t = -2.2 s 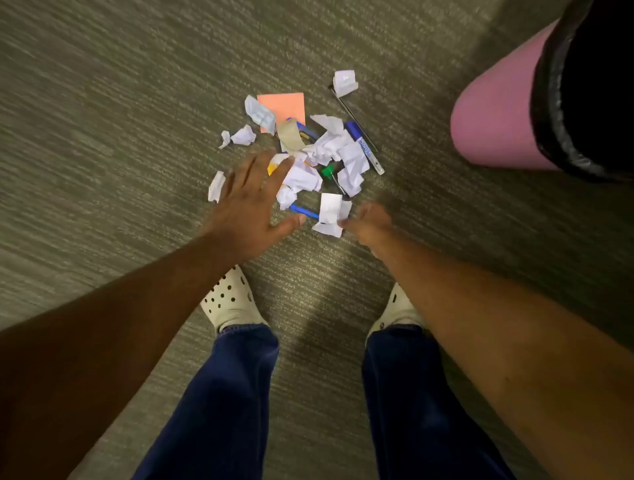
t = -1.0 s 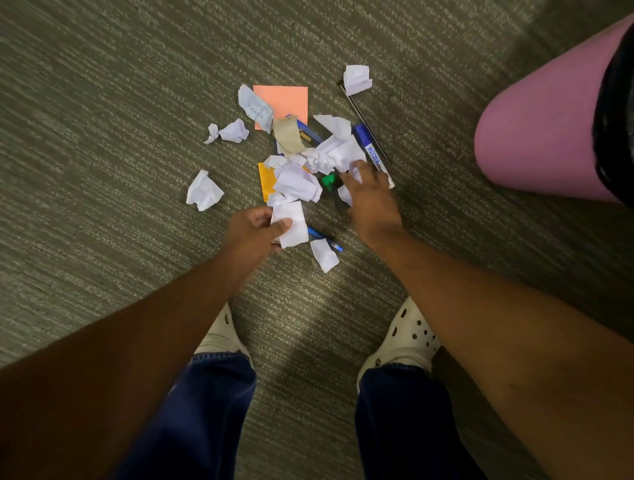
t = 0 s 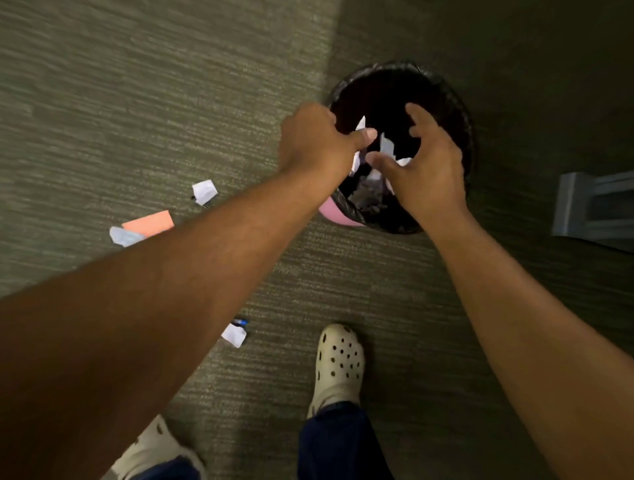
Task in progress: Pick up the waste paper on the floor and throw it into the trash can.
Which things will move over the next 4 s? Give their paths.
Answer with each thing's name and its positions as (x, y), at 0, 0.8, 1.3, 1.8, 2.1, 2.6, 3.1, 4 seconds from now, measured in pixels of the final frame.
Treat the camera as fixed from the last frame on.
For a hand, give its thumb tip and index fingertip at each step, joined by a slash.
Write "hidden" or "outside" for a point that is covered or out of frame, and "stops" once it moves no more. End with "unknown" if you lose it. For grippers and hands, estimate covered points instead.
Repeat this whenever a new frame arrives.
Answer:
small white paper scrap: (234, 335) (220, 326) (213, 285) hidden hidden hidden hidden hidden
folded crumpled white paper: (179, 277) (179, 277) (190, 279) (161, 287) (141, 266) (289, 152) hidden hidden
large crumpled white paper: (214, 239) (214, 239) (214, 239) (197, 255) (210, 245) (375, 158) (397, 178) hidden
crumpled white paper wad: (104, 310) (104, 310) (104, 310) (104, 310) (104, 310) (104, 310) (110, 308) (120, 305)
left hand: (375, 124)/(340, 120) (166, 316)/(163, 293) (180, 296)/(186, 270) (162, 290)/(163, 283) (153, 266)/(146, 260) (313, 159)/(309, 157) (447, 118)/(415, 80) (110, 306)/(101, 283)
right hand: (374, 149)/(412, 104) (226, 324)/(212, 307) (216, 286)/(219, 281) (205, 252)/(199, 247) (212, 252)/(214, 249) (372, 173)/(386, 164) (426, 164)/(434, 148) (214, 219)/(199, 192)

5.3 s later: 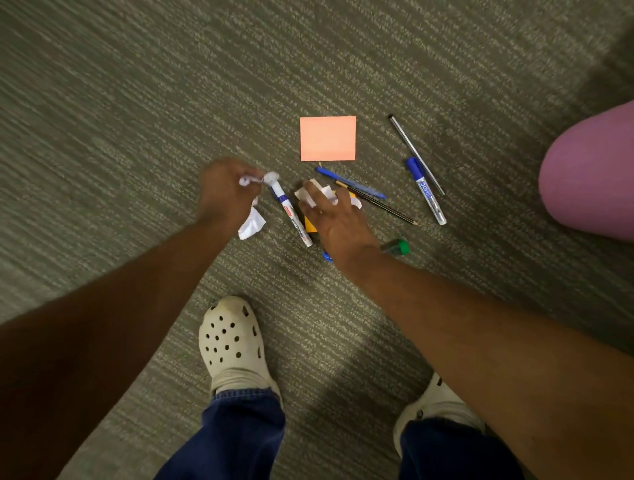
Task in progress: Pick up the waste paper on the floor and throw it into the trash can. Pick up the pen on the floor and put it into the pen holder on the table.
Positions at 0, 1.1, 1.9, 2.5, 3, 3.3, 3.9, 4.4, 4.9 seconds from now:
crumpled white paper wad: (252, 223) (521, 148) hidden hidden hidden hidden hidden hidden hidden
white paper scrap: (343, 231) (343, 231) (343, 231) (343, 231) (341, 226) (444, 221) outside hidden hidden
blue pen: (328, 256) (328, 256) (328, 256) (328, 256) (328, 256) (328, 256) (328, 256) (328, 256) (349, 263)
left hand: (255, 183)/(260, 177) (583, 130)/(605, 108) outside (310, 244)/(293, 236) (335, 221)/(327, 218) (450, 213)/(452, 229) outside (358, 214)/(374, 210) (314, 253)/(321, 254)
right hand: (337, 225)/(303, 195) outside outside (371, 262)/(365, 257) (347, 234)/(351, 240) (477, 233)/(475, 200) outside (511, 264)/(495, 246) (381, 275)/(382, 268)

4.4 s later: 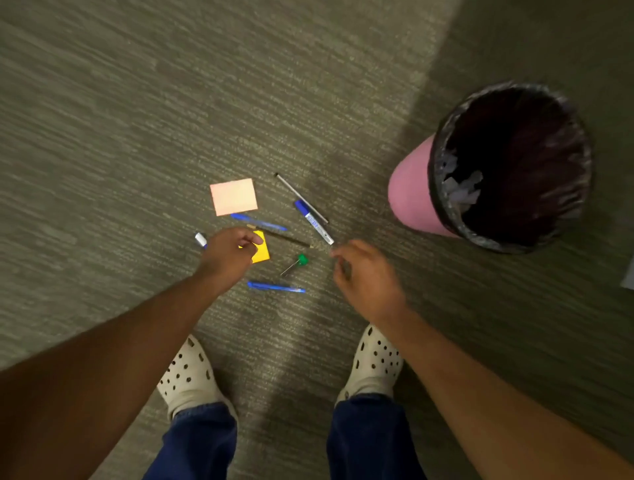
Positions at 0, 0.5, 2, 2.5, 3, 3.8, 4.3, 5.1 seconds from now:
blue pen: (275, 287) (272, 286) (229, 233) hidden hidden hidden hidden hidden
translucent pen with blue cap: (259, 222) (259, 222) (251, 248) hidden hidden hidden hidden hidden
left hand: (252, 250)/(261, 245) (235, 283)/(241, 283) (240, 236)/(244, 227) unknown
right hand: (342, 266)/(334, 256) (293, 289)/(294, 284) (257, 266)/(249, 273) unknown

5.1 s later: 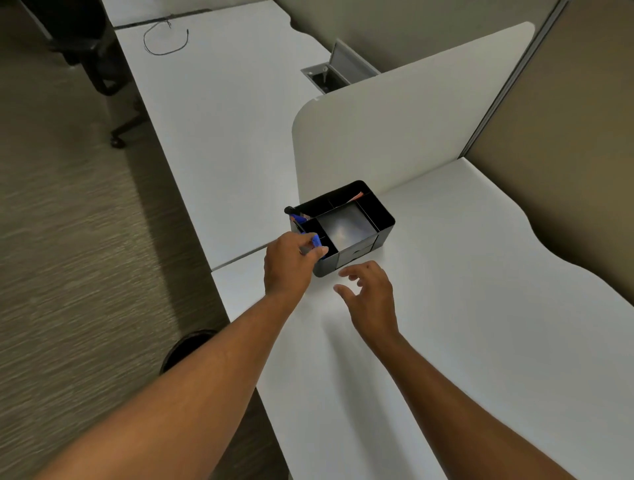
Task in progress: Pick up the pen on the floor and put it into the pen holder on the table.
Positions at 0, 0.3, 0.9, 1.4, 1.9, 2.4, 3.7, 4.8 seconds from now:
white correction pen: hidden hidden hidden hidden outside outside (90, 386) (306, 186)
white marker with blue cap: (186, 455) (186, 455) (186, 455) (186, 455) (186, 455) (181, 455) (99, 393) (318, 183)
left hand: (324, 244)/(313, 237) (300, 253)/(284, 235) (57, 479)/(48, 463) outside outside outside (99, 380)/(73, 349) (299, 172)/(302, 147)
right hand: (335, 287)/(339, 277) (311, 277)/(317, 265) (100, 472)/(85, 441) outside outside (189, 461)/(188, 448) (91, 389)/(89, 330) (324, 178)/(314, 164)

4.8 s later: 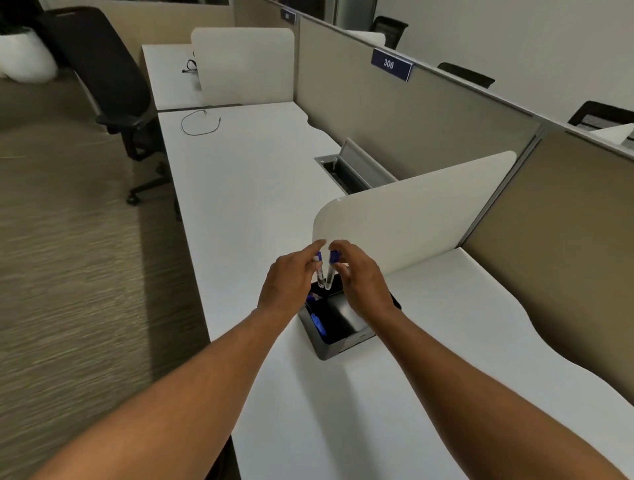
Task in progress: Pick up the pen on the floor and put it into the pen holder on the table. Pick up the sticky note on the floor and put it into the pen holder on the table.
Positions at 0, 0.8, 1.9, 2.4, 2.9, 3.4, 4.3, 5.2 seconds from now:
white correction pen: (320, 271) (306, 287) stops
white marker with blue cap: (332, 269) (306, 294) stops
yellow-orange sticky note pad: outside outside outside outside outside outside outside (294, 345)
left hand: (316, 258)/(319, 236) (277, 287)/(284, 286) outside outside outside outside outside (273, 359)/(269, 359)
right hand: (337, 264)/(330, 251) (325, 294)/(313, 286) outside outside outside outside outside (286, 338)/(277, 323)

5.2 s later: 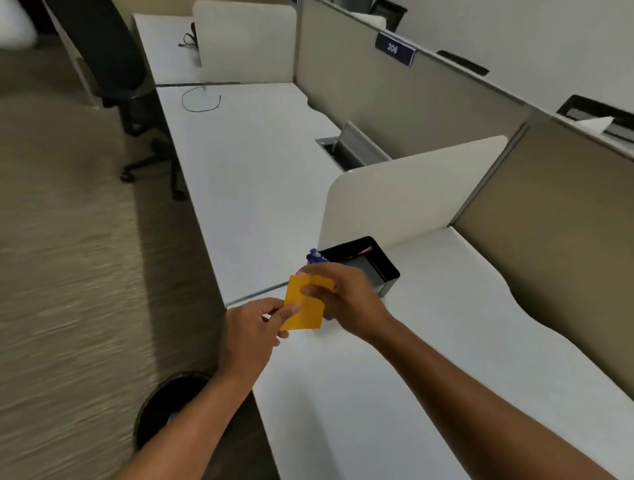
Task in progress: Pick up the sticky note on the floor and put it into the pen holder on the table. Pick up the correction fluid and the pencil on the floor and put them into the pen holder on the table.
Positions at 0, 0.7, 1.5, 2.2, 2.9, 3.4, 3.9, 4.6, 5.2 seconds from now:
yellow-orange sticky note pad: (306, 302) (361, 243) hidden hidden hidden hidden hidden (362, 254) (362, 254)
clear tube with green cap: outside outside outside outside outside outside outside (330, 313) (406, 260)
left hand: (297, 304)/(294, 304) (333, 314)/(342, 288) (316, 320)/(340, 292) (101, 455)/(89, 420) outside outside outside (298, 340)/(285, 302) (352, 294)/(352, 269)
right hand: (307, 287)/(299, 274) (376, 239)/(365, 243) (368, 261)/(358, 242) (134, 452)/(118, 418) outside outside outside (323, 315)/(339, 298) (405, 263)/(412, 254)

